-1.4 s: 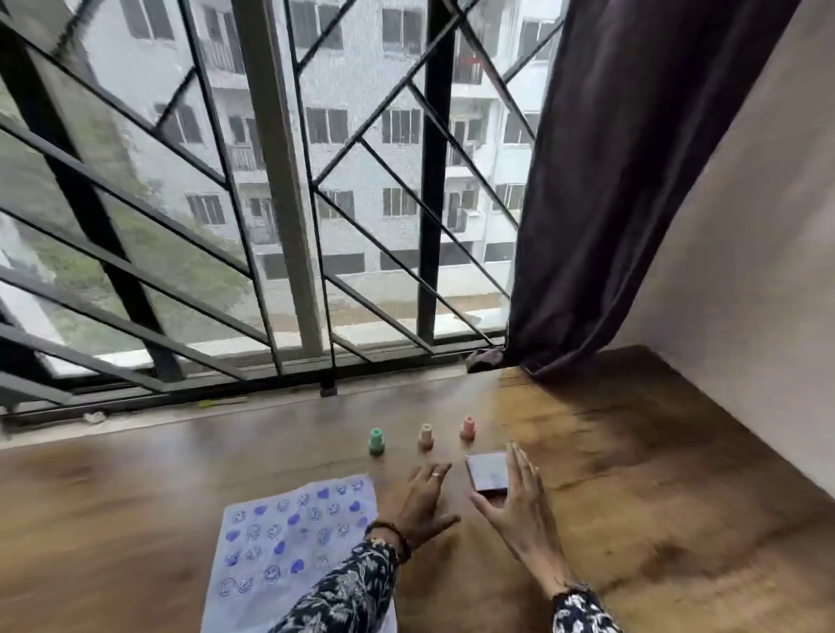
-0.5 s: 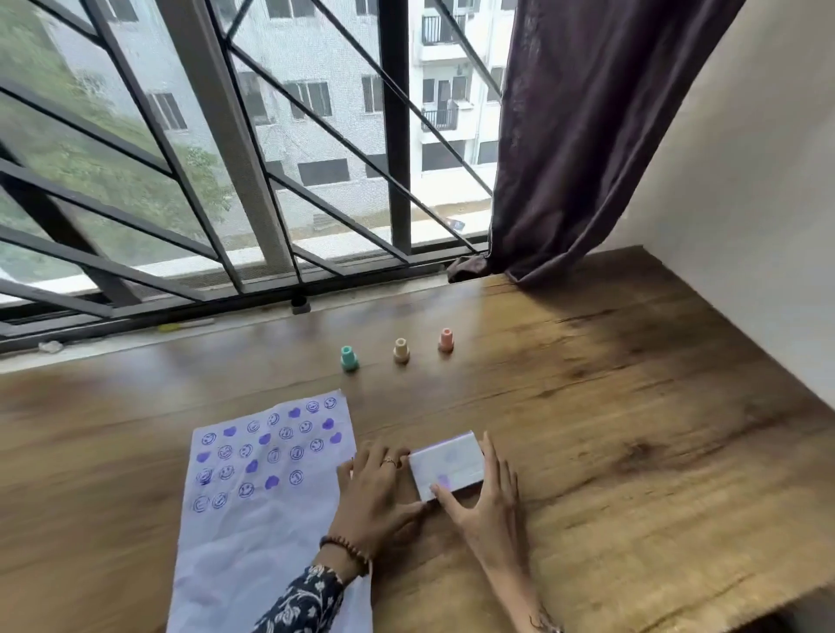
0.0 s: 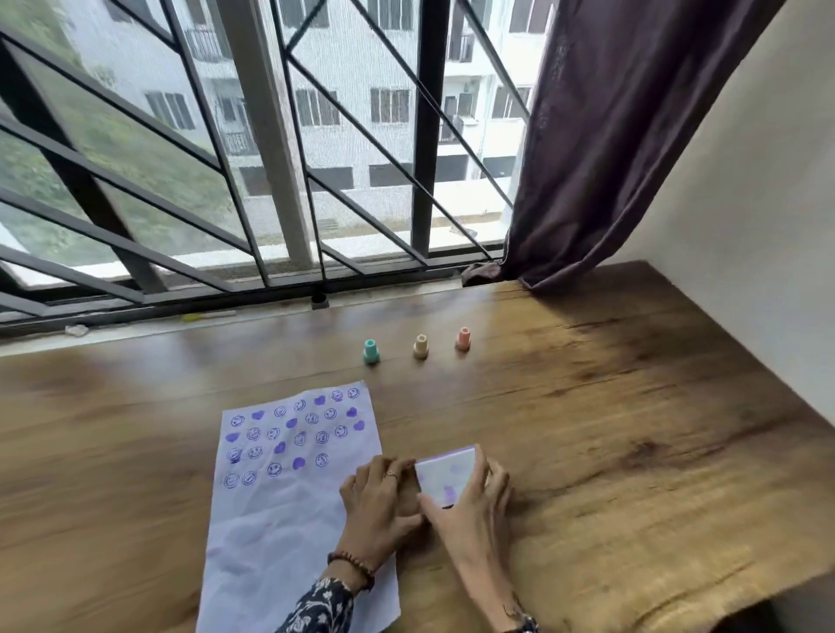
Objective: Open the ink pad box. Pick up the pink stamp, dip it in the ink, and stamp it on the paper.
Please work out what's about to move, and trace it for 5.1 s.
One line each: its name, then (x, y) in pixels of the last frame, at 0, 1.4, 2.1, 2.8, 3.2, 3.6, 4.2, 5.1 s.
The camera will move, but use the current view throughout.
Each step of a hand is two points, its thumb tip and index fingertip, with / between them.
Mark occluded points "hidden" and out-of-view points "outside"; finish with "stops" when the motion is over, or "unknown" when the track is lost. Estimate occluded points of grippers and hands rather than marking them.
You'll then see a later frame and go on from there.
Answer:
white ink pad lid: (446, 476) (510, 458) (521, 456) stops
pink stamp: (463, 339) (463, 339) (468, 342) (464, 429) (466, 455) (471, 460) (467, 458) (446, 475)
pink stamp cap with yellow face: hidden hidden hidden (450, 430) (425, 454) (394, 438) (401, 426) (401, 426)
left hand: (425, 506)/(415, 454) (444, 448)/(425, 409) (460, 351)/(462, 342) (454, 440)/(453, 421) (428, 468)/(427, 444) (402, 441)/(403, 428) (420, 460)/(401, 416) (434, 510)/(420, 453)
right hand: (417, 506)/(475, 453) (531, 426)/(531, 414) (466, 351)/(467, 338) (461, 423)/(456, 427) (472, 444)/(463, 452) (475, 454)/(464, 458) (475, 455)/(465, 454) (438, 467)/(444, 466)

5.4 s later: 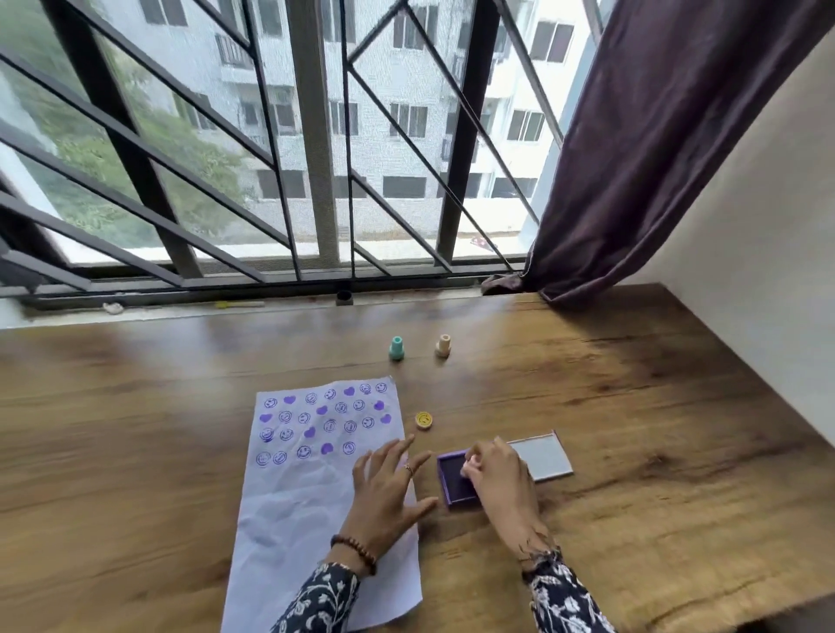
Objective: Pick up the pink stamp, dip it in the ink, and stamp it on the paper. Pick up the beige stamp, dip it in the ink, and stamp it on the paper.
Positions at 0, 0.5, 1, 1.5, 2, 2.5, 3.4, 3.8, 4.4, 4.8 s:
pink stamp: (471, 465) (363, 440) (358, 442) (401, 433) (444, 425) (472, 429) (457, 408) (456, 394) (493, 350) (494, 337)
pink stamp cap with yellow face: (424, 420) (424, 420) (424, 420) (424, 420) (424, 420) (435, 414) (443, 408) (446, 402) hidden hidden
left hand: (438, 494)/(428, 443) (368, 477)/(320, 430) (366, 480)/(320, 434) (370, 480)/(321, 436) (392, 452)/(370, 408) (435, 414)/(434, 404) (438, 410)/(448, 401) (444, 405)/(452, 396) (484, 365)/(490, 352) (486, 353)/(491, 332)
right hand: (463, 459)/(466, 460) (363, 435)/(362, 438) (377, 430)/(366, 426) (375, 429)/(371, 434) (439, 422)/(435, 427) (469, 428)/(460, 428) (447, 407)/(449, 404) (449, 414)/(454, 395) (488, 358)/(489, 350) (490, 349)/(493, 340)

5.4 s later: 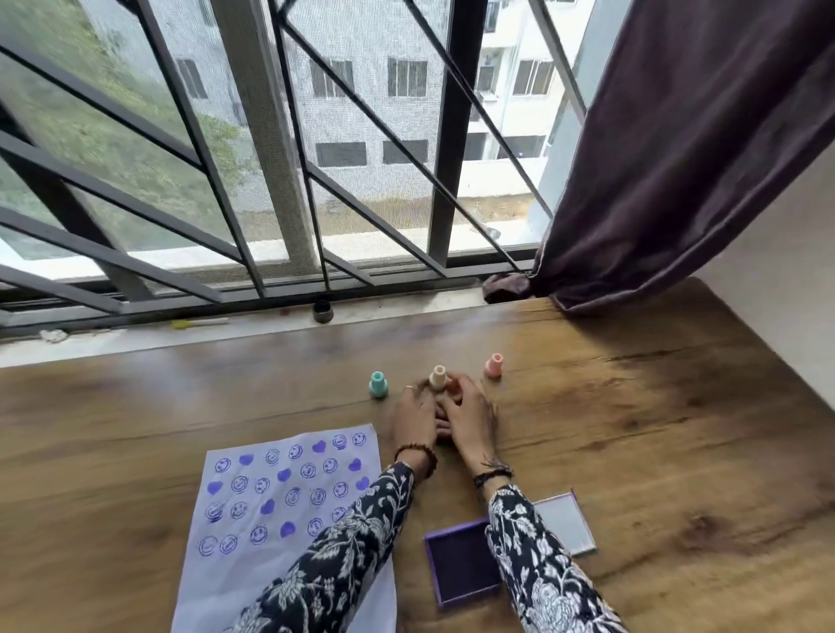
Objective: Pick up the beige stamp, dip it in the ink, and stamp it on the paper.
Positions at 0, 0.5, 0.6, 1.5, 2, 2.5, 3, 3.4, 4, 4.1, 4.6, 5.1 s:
beige stamp: (438, 378) (456, 453) (459, 481) (456, 566) (468, 564) (425, 545) (386, 528) (359, 516) (365, 525) (366, 527) (372, 537) (385, 519)
beige stamp cap: hidden (445, 447) (446, 472) (440, 554) (416, 539) (413, 541) (339, 524) (326, 527) (322, 527) (322, 527) (355, 526) (369, 525)
left hand: (434, 390)/(435, 383) (436, 455)/(444, 441) (441, 479)/(449, 458) (447, 567)/(442, 539) (421, 544)/(413, 523) (417, 548)/(414, 529) (339, 528)/(332, 510) (317, 530)/(310, 513) (312, 528)/(304, 515) (313, 529)/(304, 515) (343, 529)/(341, 507) (363, 519)/(362, 491)
right hand: (441, 391)/(444, 378) (444, 461)/(446, 452) (446, 489)/(444, 481) (469, 539)/(446, 565) (476, 535)/(469, 573) (460, 548)/(455, 521) (419, 527)/(418, 524) (350, 514)/(360, 495) (361, 485)/(350, 477) (365, 495)/(356, 482) (363, 544)/(371, 517) (371, 531)/(374, 513)

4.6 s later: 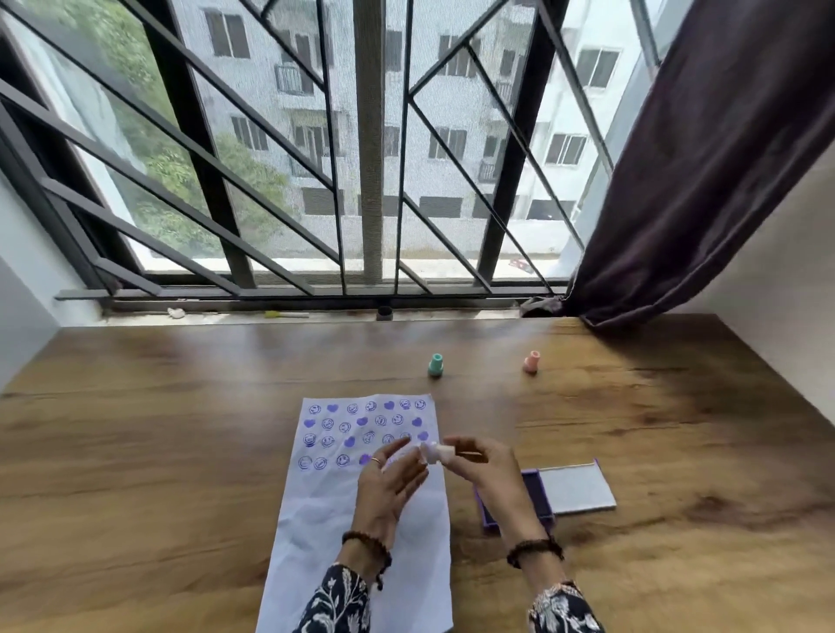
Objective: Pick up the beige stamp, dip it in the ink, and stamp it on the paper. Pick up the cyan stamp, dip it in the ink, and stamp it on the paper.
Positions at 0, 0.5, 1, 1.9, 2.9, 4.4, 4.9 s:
beige stamp: (441, 453) (450, 443) (479, 397) (488, 363) stops
beige stamp cap: (424, 452) (439, 444) (473, 401) hidden hidden hidden hidden
cyan stamp: (436, 365) (436, 365) (436, 365) (436, 365) (514, 460) (464, 468) (320, 477)
cyan stamp cap: hidden hidden hidden hidden (462, 442) (378, 462) (266, 483)
left hand: (415, 452)/(413, 438) (432, 443)/(431, 426) (471, 410)/(471, 401) (422, 369)/(420, 363) (464, 452)/(463, 436) (383, 473)/(384, 461) (272, 491)/(269, 479)
right hand: (435, 454)/(440, 440) (443, 443)/(446, 431) (470, 401)/(477, 390) (454, 380)/(456, 369) (517, 449)/(512, 459) (460, 470)/(459, 463) (317, 478)/(314, 468)

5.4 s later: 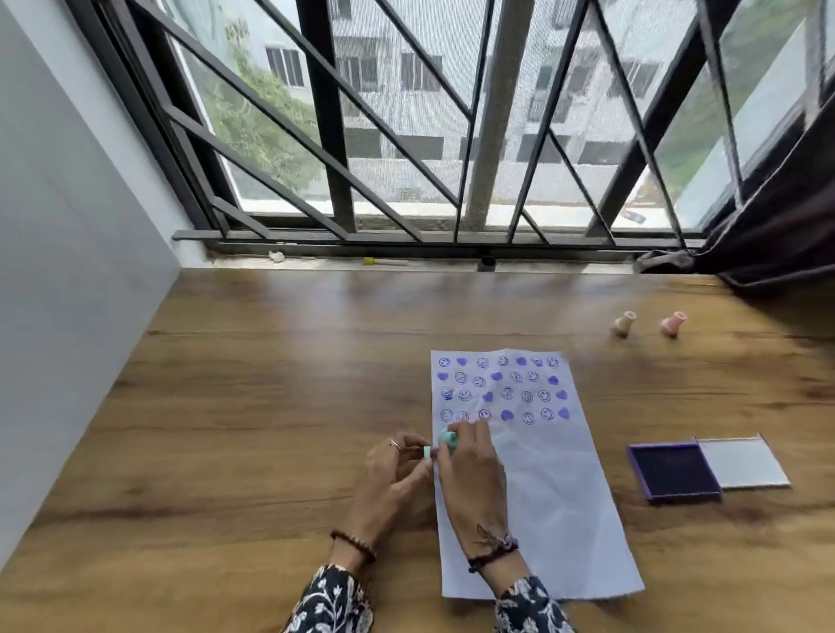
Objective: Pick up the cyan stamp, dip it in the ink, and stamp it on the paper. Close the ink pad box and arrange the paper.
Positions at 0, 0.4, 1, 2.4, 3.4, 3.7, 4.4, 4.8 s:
purple ink pad base: (673, 471) (673, 471) (673, 471) (673, 471) (673, 471) (673, 471) (673, 471) (694, 477)
white ink pad lid: (744, 462) (744, 462) (744, 462) (744, 462) (744, 462) (736, 464) outside (774, 463)
cyan stamp: (449, 440) (447, 432) (494, 445) (612, 352) (576, 322) stops
cyan stamp cap: (427, 453) (425, 454) (429, 444) (605, 356) hidden hidden hidden hidden
white paper with purple prints: (519, 462) (519, 462) (519, 462) (519, 462) (519, 462) (519, 462) (519, 462) (471, 478)
left hand: (431, 459)/(430, 446) (429, 459)/(424, 447) (431, 454)/(428, 442) (611, 363)/(605, 351) (679, 429)/(662, 401) (737, 487)/(700, 426) (810, 504)/(769, 438) (686, 501)/(649, 409)
right hand: (441, 436)/(447, 424) (445, 424)/(451, 418) (494, 447)/(490, 436) (608, 360)/(608, 350) (696, 396)/(694, 382) (778, 486)/(783, 470) outside/(787, 444) (770, 474)/(753, 451)

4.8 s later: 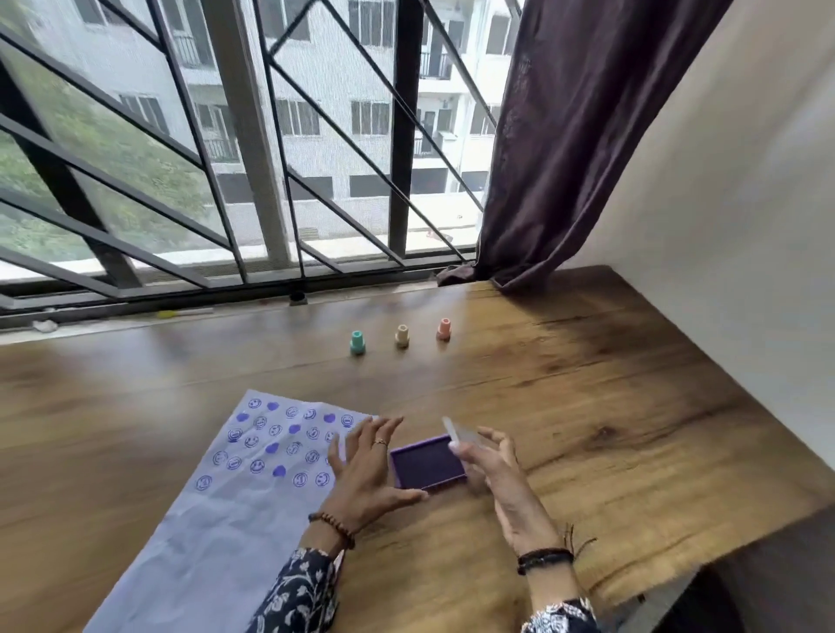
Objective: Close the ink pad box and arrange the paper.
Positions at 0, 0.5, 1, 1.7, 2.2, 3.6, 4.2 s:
purple ink pad base: (428, 465) (417, 458) (408, 452) (426, 463) (484, 377) (480, 371) (480, 371)
white ink pad lid: (467, 437) (426, 477) (415, 465) (427, 456) (482, 373) (473, 356) (473, 356)
white paper with purple prints: (239, 525) (245, 519) (261, 507) (261, 507) (261, 507) (295, 508) (310, 473)
left hand: (428, 489)/(399, 411) (405, 493)/(386, 436) (398, 498)/(393, 442) (406, 484)/(395, 464) (463, 394)/(454, 388) (219, 555)/(235, 505) (269, 561)/(250, 492)
right hand: (449, 448)/(467, 429) (400, 501)/(447, 450) (390, 490)/(441, 439) (453, 477)/(464, 459) (496, 392)/(500, 381) (299, 515)/(329, 446) (321, 480)/(320, 417)

